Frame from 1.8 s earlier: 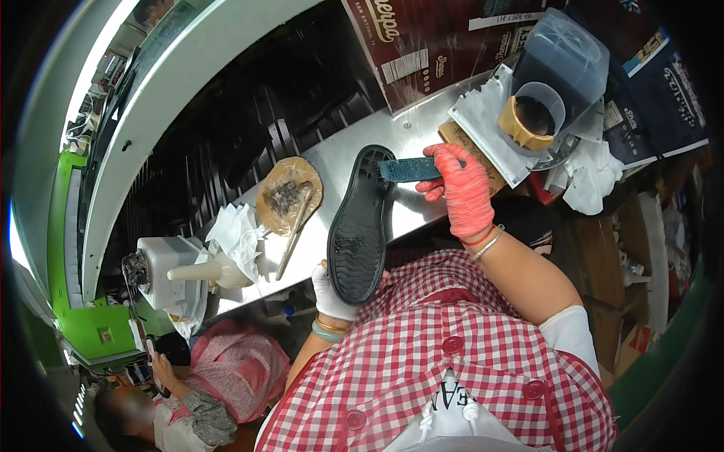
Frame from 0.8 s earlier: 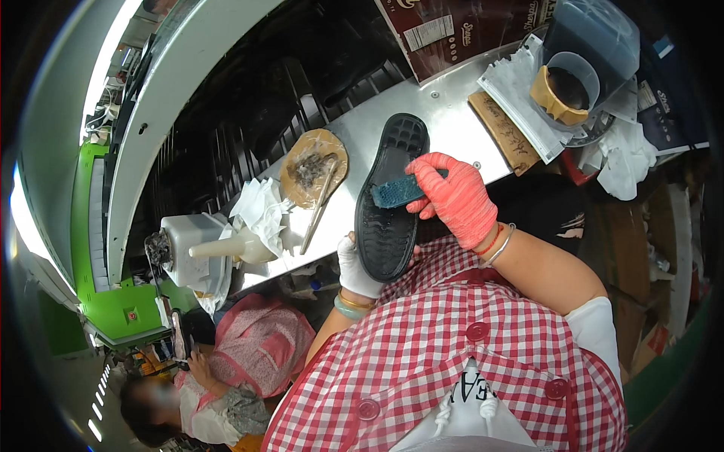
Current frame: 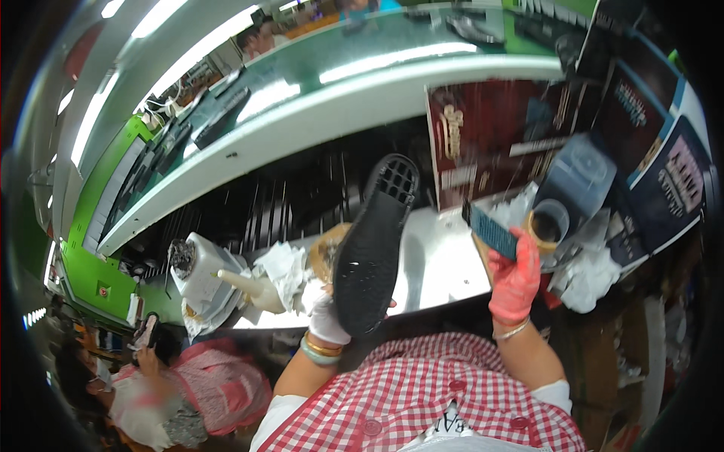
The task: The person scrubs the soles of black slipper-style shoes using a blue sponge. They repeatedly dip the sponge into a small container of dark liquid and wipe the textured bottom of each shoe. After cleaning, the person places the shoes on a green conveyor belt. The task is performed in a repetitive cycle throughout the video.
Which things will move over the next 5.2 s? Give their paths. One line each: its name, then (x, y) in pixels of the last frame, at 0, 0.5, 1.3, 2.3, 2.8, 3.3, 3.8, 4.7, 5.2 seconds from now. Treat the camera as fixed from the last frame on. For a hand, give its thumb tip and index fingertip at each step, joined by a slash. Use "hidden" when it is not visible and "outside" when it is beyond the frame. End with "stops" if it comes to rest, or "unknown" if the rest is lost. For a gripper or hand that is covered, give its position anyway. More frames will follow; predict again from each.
blue textured scrubbing pad: (492, 232) (479, 242) (436, 246) (559, 227) (558, 232) (479, 264) (461, 287) (444, 311) (419, 311)
black shoe sole: (373, 246) (393, 42) stops
black shoe sole: hidden hidden (215, 119) (428, 278) (446, 258) (445, 261) (442, 254) (453, 283) (423, 316)
left hand: (324, 284)/(371, 259) (346, 96)/(357, 90) (212, 120)/(205, 118) (397, 283)/(422, 284) (422, 273)/(443, 262) (408, 266)/(443, 265) (398, 259)/(440, 254) (406, 259)/(457, 271) (412, 257)/(456, 290)
right hand: (528, 241)/(515, 230) (506, 256)/(499, 245) (442, 271)/(445, 253) (570, 216)/(565, 217) (575, 220)/(569, 222) (502, 252)/(493, 249) (482, 278)/(475, 275) (460, 292)/(451, 294) (419, 297)/(417, 300)

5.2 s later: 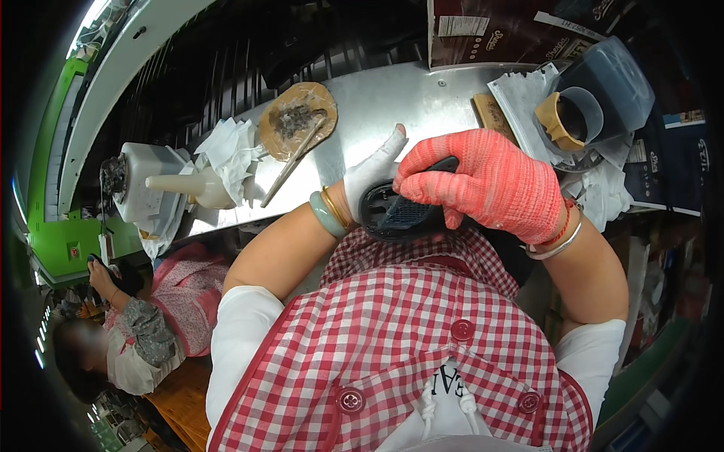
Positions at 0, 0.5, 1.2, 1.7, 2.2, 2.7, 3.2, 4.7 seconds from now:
blue textured scrubbing pad: (409, 208) (453, 213) (585, 123) (584, 133) (487, 148) (514, 116) (521, 98) (377, 194)
black shoe sole: (409, 206) (423, 211) (379, 151) (427, 135) (445, 117) (448, 121) (445, 136) (420, 174)
left hand: (394, 121)/(454, 172) (384, 118)/(438, 184) (320, 164)/(367, 163) (371, 156)/(420, 157) (399, 157)/(454, 144) (416, 198)/(461, 161) (402, 208)/(453, 172) (352, 145)/(400, 161)
right hand: (412, 185)/(406, 187) (478, 190)/(466, 191) (603, 120)/(595, 116) (619, 135)/(604, 133) (530, 145)/(509, 135) (556, 122)/(538, 110) (561, 94)/(538, 90) (403, 169)/(388, 176)

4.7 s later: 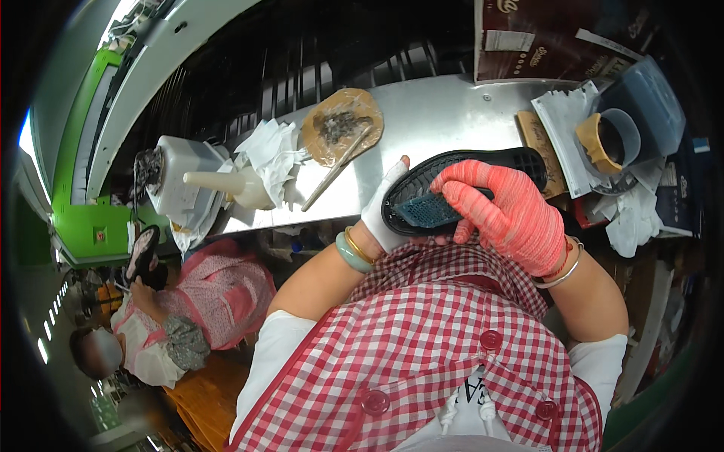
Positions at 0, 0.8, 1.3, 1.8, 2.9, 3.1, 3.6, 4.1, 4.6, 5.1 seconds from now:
blue textured scrubbing pad: (428, 210) (405, 178) (443, 175) (517, 166) (495, 127) (481, 121) (455, 123) (575, 149) (640, 156) (629, 149)
black shoe sole: (464, 190) (417, 179) (423, 175) (433, 182) outside stops
black shoe sole: hidden hidden hidden hidden hidden (163, 25) (149, 36) (318, 8) (460, 160) (470, 163)
left hand: (398, 157)/(447, 176) (385, 134)/(409, 153) (385, 131)/(405, 156) (370, 140)/(410, 160) (155, 24)/(133, 21) (161, 32)/(139, 37) (126, 42)/(133, 46) (250, 143)/(252, 104) (392, 162)/(429, 163) (441, 162)/(465, 161)
right hand: (456, 187)/(438, 192) (421, 155)/(413, 160) (459, 151)/(450, 157) (556, 143)/(539, 150) (503, 163)/(508, 140) (480, 163)/(490, 140) (455, 162)/(460, 138) (579, 182)/(590, 166) (655, 154)/(646, 149) (652, 144)/(642, 138)

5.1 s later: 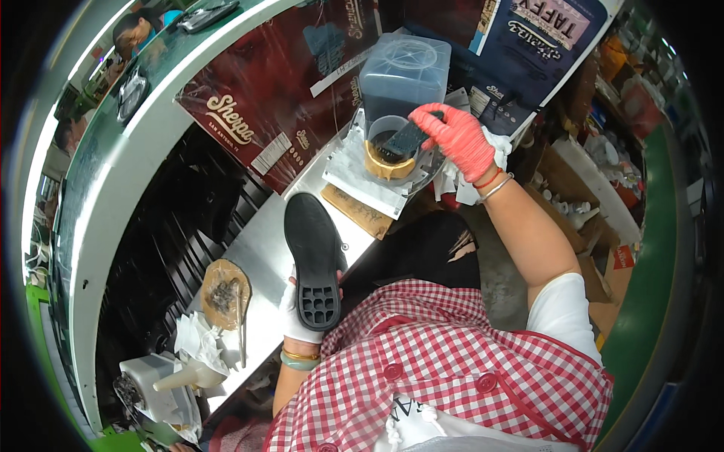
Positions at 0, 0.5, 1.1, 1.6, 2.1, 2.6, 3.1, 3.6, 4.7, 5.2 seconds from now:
blue textured scrubbing pad: (406, 139) (399, 161) (326, 256) (327, 299) (327, 316) (307, 328) (305, 325) (372, 187) (324, 247) (295, 283)
black shoe sole: (313, 260) (310, 250) (309, 248) (305, 247) (325, 250) (337, 280) (332, 313) (243, 245) (278, 260) (274, 261)
left hand: (290, 279)/(309, 261) (285, 275)/(306, 252) (266, 281)/(311, 251) (260, 279)/(304, 244) (268, 275)/(312, 245) (271, 268)/(336, 258) (258, 276)/(331, 278) (230, 295)/(242, 257) (254, 303)/(288, 267) (255, 312)/(292, 266)
right hand: (418, 115)/(413, 116) (429, 127)/(417, 136) (341, 226)/(335, 232) (343, 279)/(336, 275) (338, 297)/(332, 292) (308, 314)/(302, 308) (301, 305)/(305, 305) (399, 151)/(392, 157) (347, 207)/(335, 213) (312, 259)/(303, 259)

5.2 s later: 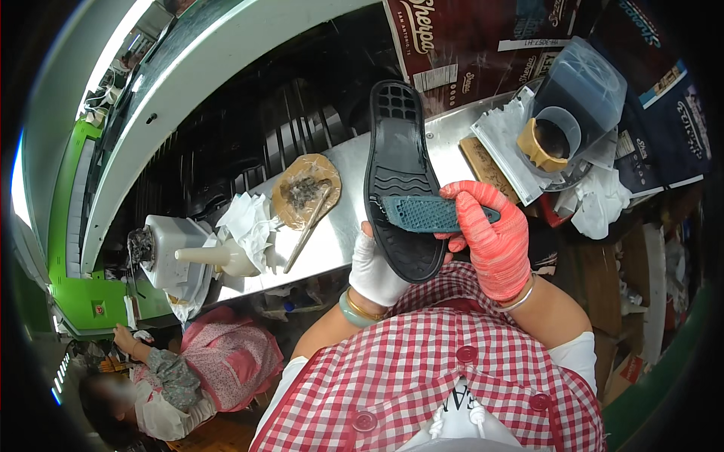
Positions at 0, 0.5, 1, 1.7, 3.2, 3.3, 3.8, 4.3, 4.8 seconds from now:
blue textured scrubbing pad: (425, 214) (434, 167) (432, 169) (410, 256) (368, 222) (378, 215) (444, 202) (372, 232) (503, 140)
black shoe sole: (402, 181) (405, 185) (403, 196) (399, 192) (368, 219) (370, 217) (372, 216) (378, 174) (319, 145)
left hand: (360, 223)/(418, 196) (367, 251)/(421, 207) (360, 256)/(421, 220) (342, 220)/(396, 202) (324, 192)/(343, 194) (324, 189)/(339, 192) (321, 185)/(351, 199) (316, 189)/(362, 173) (240, 224)/(320, 154)
right hand: (461, 199)/(445, 193) (471, 157)/(459, 148) (470, 145)/(452, 148) (438, 239)/(426, 236) (363, 201)/(366, 202) (375, 194)/(379, 196) (453, 175)/(449, 181) (412, 246)/(396, 230) (529, 193)/(531, 162)

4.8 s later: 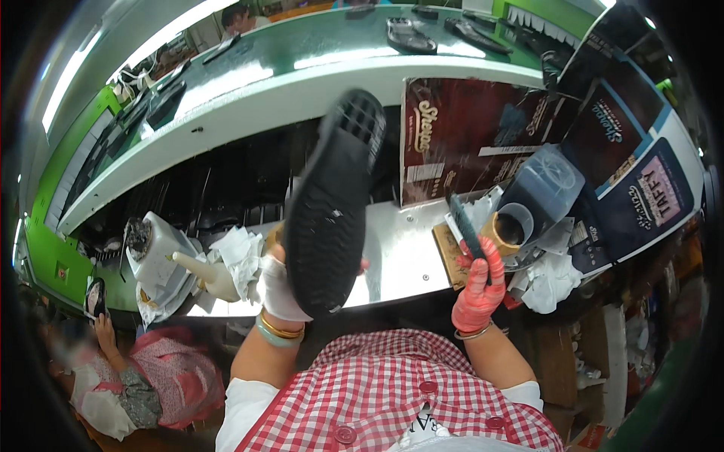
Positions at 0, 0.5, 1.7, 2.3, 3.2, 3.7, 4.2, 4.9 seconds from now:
blue textured scrubbing pad: (464, 224) hidden (405, 245) (410, 241) (410, 230) (409, 228) (405, 230) (393, 236)
black shoe sole: (333, 203) (321, 43) stops
left hand: (273, 238)/(336, 209) (348, 193)/(364, 190) (343, 212)/(358, 214) (363, 230)/(370, 227) (384, 231)/(396, 228) (379, 232)/(389, 227) (369, 257)/(374, 248) (346, 293)/(343, 273)
right hand: (479, 264)/(483, 241) (437, 278)/(443, 258) (394, 276)/(387, 256) (402, 279)/(398, 262) (403, 261)/(391, 243) (400, 261)/(391, 244) (396, 263)/(388, 246) (388, 271)/(378, 253)

